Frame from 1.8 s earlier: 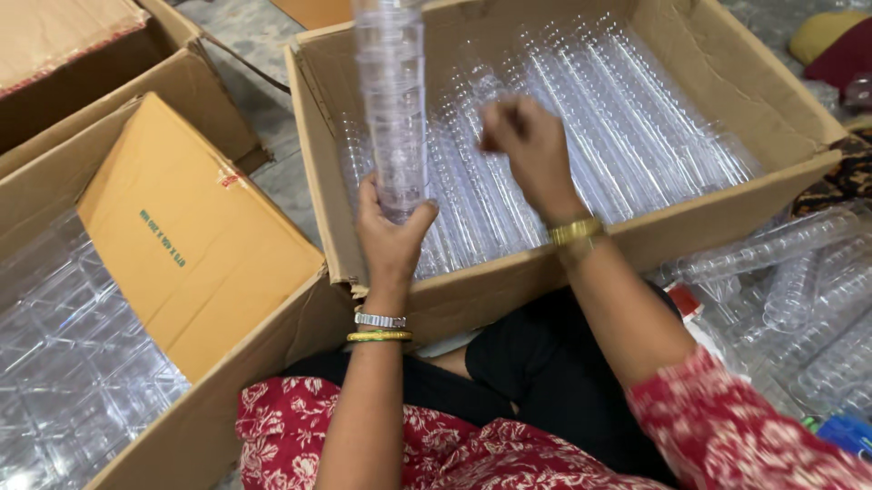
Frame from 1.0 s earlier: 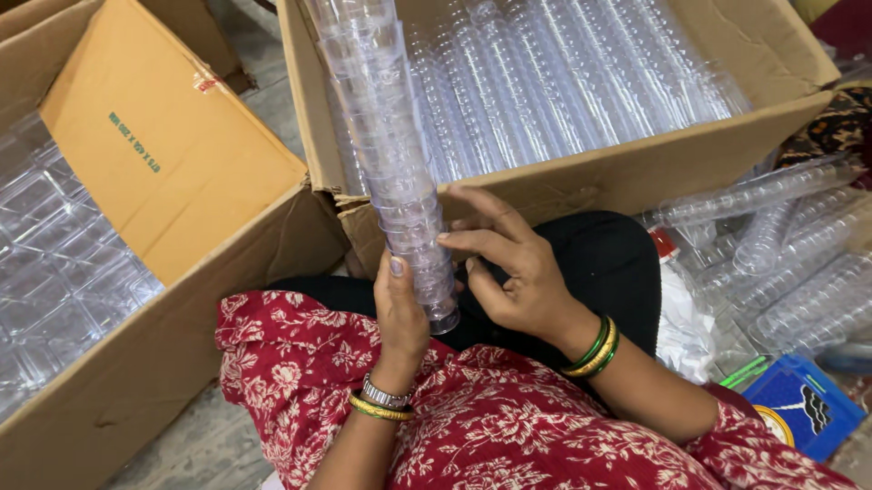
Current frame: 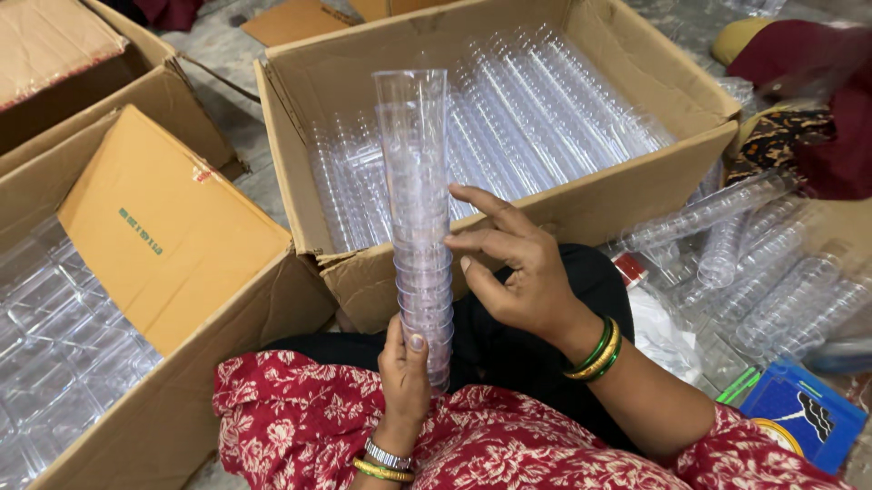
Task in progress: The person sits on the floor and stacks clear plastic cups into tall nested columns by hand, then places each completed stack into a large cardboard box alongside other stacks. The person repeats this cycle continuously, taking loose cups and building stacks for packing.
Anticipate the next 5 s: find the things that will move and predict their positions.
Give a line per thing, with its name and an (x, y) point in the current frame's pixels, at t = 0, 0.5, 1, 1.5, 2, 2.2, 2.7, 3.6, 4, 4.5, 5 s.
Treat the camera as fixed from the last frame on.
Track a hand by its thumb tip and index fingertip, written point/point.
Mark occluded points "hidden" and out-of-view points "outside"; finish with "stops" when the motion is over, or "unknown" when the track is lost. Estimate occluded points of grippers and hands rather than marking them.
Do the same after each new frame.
tall stack of clear plastic cups: (420, 231) (434, 241) (454, 277) (436, 297) (420, 267) (517, 242) (727, 229) hidden hidden hidden hidden
short stack of clear plastic cups: (365, 159) (365, 159) (365, 159) (365, 159) (365, 159) (365, 159) (365, 159) (365, 159) (365, 167) (364, 177) (371, 168)
left hand: (418, 335)/(426, 312) (425, 343)/(418, 313) (436, 351)/(393, 318) (427, 351)/(391, 324) (440, 339)/(405, 302) (512, 345)/(479, 279) (441, 253)/(434, 234) (417, 233)/(375, 231) (413, 241)/(363, 211) (384, 225)/(347, 200) (373, 215)/(345, 200)
right hand: (470, 262)/(451, 240) (488, 227)/(478, 173) (498, 234)/(498, 176) (509, 150)/(542, 96) (491, 257)/(493, 202) (499, 322)/(513, 257) (660, 288)/(704, 276) (391, 168)/(385, 129) (377, 176)/(378, 145) (394, 178)/(401, 135) (438, 150)/(416, 128)

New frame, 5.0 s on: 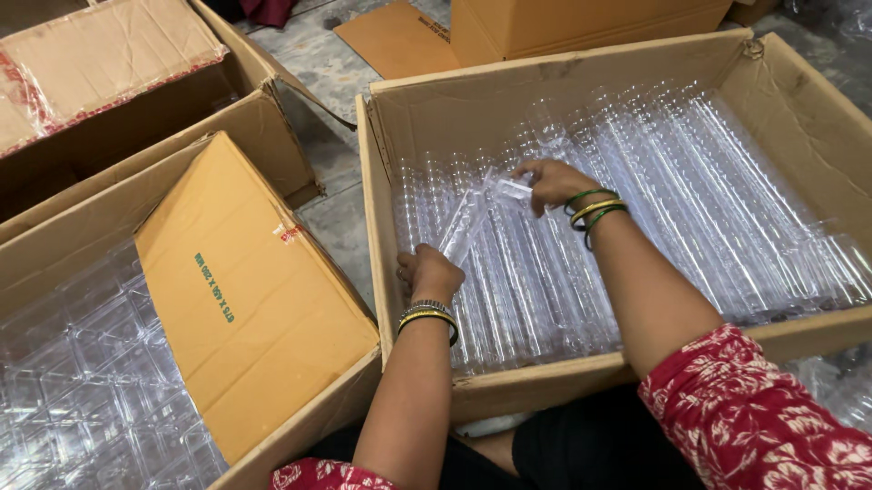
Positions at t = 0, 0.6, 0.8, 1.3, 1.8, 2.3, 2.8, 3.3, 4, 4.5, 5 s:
short stack of clear plastic cups: (461, 229) (504, 235) (499, 206) (470, 175) (477, 175) (472, 177) (450, 209) (450, 209) hidden hidden hidden
tall stack of clear plastic cups: hidden hidden hidden hidden hidden hidden (507, 253) (507, 253) (507, 253) (478, 223) (498, 132)
left hand: (452, 279)/(422, 254) (470, 270)/(464, 231) (478, 259)/(453, 223) (477, 231)/(437, 208) (485, 231)/(442, 207) (484, 228)/(438, 209) (461, 240)/(413, 224) (465, 238)/(444, 230) (507, 286)/(484, 292) (484, 283)/(452, 261) (500, 260)/(458, 212)
right hand: (537, 214)/(513, 181) (549, 175)/(523, 158) (539, 155)/(534, 139) (515, 223)/(523, 173) (537, 234)/(545, 165) (537, 238)/(559, 173) (517, 243)/(548, 244) (513, 267)/(554, 275) (498, 258)/(519, 261) (497, 193)/(511, 190) (583, 332)/(587, 323)

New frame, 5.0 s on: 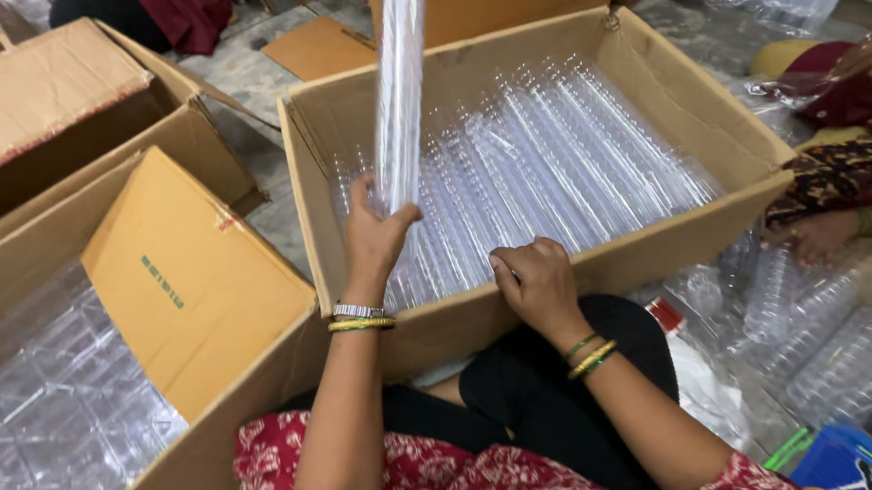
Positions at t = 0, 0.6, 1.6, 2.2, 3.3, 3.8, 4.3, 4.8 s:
tall stack of clear plastic cups: (399, 109) (409, 269) (460, 284) (472, 268) (415, 362) (376, 313) (821, 246) (775, 300)
left hand: (415, 215)/(376, 181) (387, 333)/(440, 318) (451, 415)/(463, 374) (462, 424)/(462, 375) (424, 436)/(385, 399) (414, 416)/(386, 357) (487, 296)/(457, 253) (393, 268)/(370, 251)
right hand: (491, 262)/(495, 255) (498, 362)/(481, 321) (533, 381)/(505, 336) (552, 366)/(524, 350) (530, 203)/(543, 167) (472, 316)/(470, 256) (717, 337)/(798, 304) (775, 262)/(840, 233)

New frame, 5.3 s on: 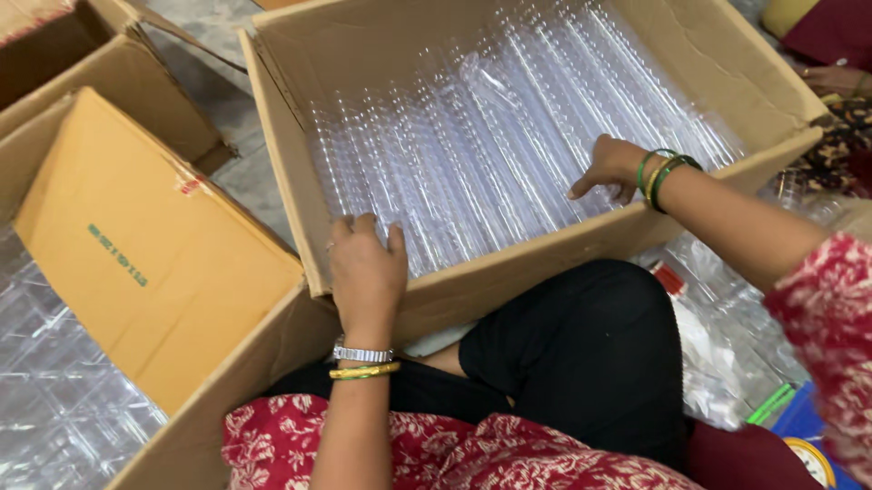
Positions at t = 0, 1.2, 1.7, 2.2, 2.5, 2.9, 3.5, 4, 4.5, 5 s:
tall stack of clear plastic cups: (559, 116) (424, 207) (428, 195) (440, 180) (456, 174) (476, 172) (432, 301) (344, 289) (694, 183) (784, 255)
short stack of clear plastic cups: hidden hidden hidden hidden hidden hidden (662, 122) (463, 134) stops
left hand: (395, 225)/(370, 218) (487, 344)/(451, 292) (485, 364)/(450, 322) (480, 377)/(437, 329) (479, 380)/(437, 334) (468, 385)/(430, 343) (421, 386)/(377, 364) (421, 381)/(374, 363) (584, 342)/(541, 267) (394, 179)/(363, 175)
right hand: (573, 194)/(605, 182) (491, 386)/(484, 288) (519, 396)/(493, 370) (529, 355)/(510, 300) (556, 339)/(532, 317) (582, 297)/(596, 227) (615, 262)/(605, 198) (478, 191)/(495, 156) (638, 294)/(676, 235) (758, 293)/(839, 285)

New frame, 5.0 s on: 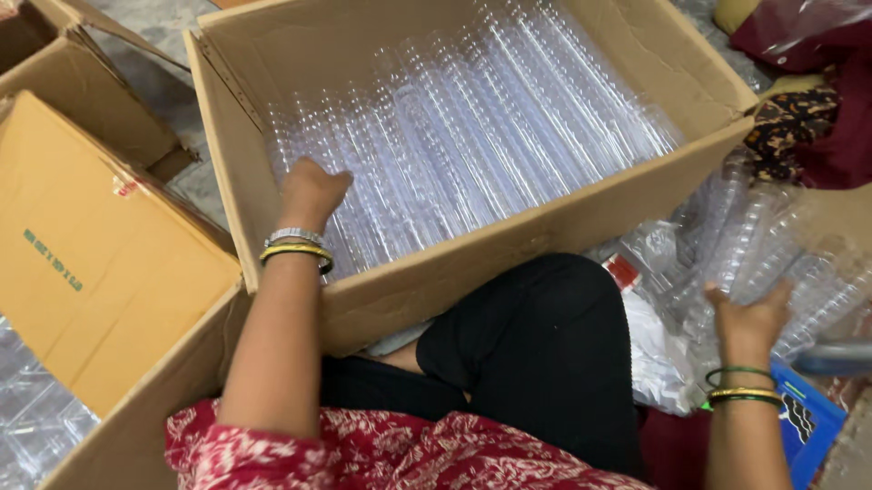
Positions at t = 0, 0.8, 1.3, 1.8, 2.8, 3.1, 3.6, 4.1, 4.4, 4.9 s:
short stack of clear plastic cups: (425, 136) (425, 136) (411, 72) (415, 85) (422, 111) (466, 3) (588, 76) (627, 113) (640, 142) hidden
tall stack of clear plastic cups: hidden hidden hidden (403, 13) (354, 21) (302, 17) (377, 175) (438, 291) (471, 347) (373, 253)
left hand: (350, 178)/(320, 175) (382, 213)/(360, 175) (364, 194)/(321, 180) (366, 173)/(332, 140) (369, 167)/(323, 156) (332, 151)/(274, 137) (361, 357)/(316, 312) (379, 429)/(350, 386) (380, 455)/(348, 409) (371, 431)/(333, 384)
right hand: (709, 281)/(782, 270) (408, 175)/(438, 175) (401, 103)/(422, 86) (414, 12)/outside (391, 145)/(399, 99) (432, 42)/(457, 7) (613, 104)/(609, 114) (661, 167)/(645, 147) (661, 189)/(652, 158) (483, 284)/(505, 217)

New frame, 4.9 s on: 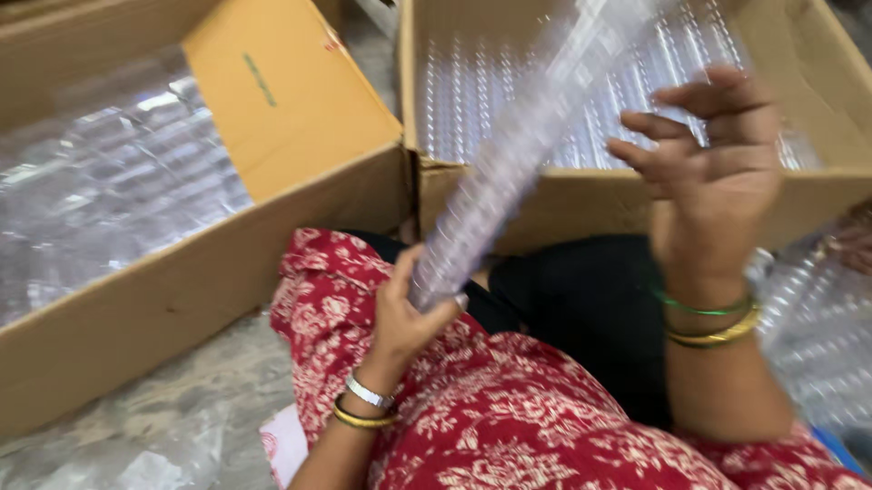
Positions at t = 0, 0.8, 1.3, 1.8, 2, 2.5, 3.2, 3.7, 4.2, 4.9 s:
short stack of clear plastic cups: hidden hidden hidden hidden hidden hidden (768, 25) (565, 99) (583, 89) (583, 89)
tall stack of clear plastic cups: (518, 150) (453, 198) (472, 175) (497, 158) (503, 157) (555, 129) (475, 234) (431, 215) (731, 188) (795, 285)
left hand: (456, 297)/(437, 250) (422, 249)/(479, 265) (437, 261)/(478, 273) (447, 273)/(477, 271) (448, 276)/(475, 272) (462, 289)/(463, 269) (460, 296)/(433, 268) (445, 293)/(426, 264) (614, 294)/(592, 210) (511, 164)/(495, 144)
right hand: (651, 153)/(686, 110) (504, 290)/(488, 255) (513, 270)/(514, 222) (540, 233)/(530, 201) (550, 217)/(554, 167) (609, 163)/(615, 118) (642, 81)/(655, 53) (553, 130)/(585, 106) (637, 275)/(687, 232) (766, 306)/(855, 310)

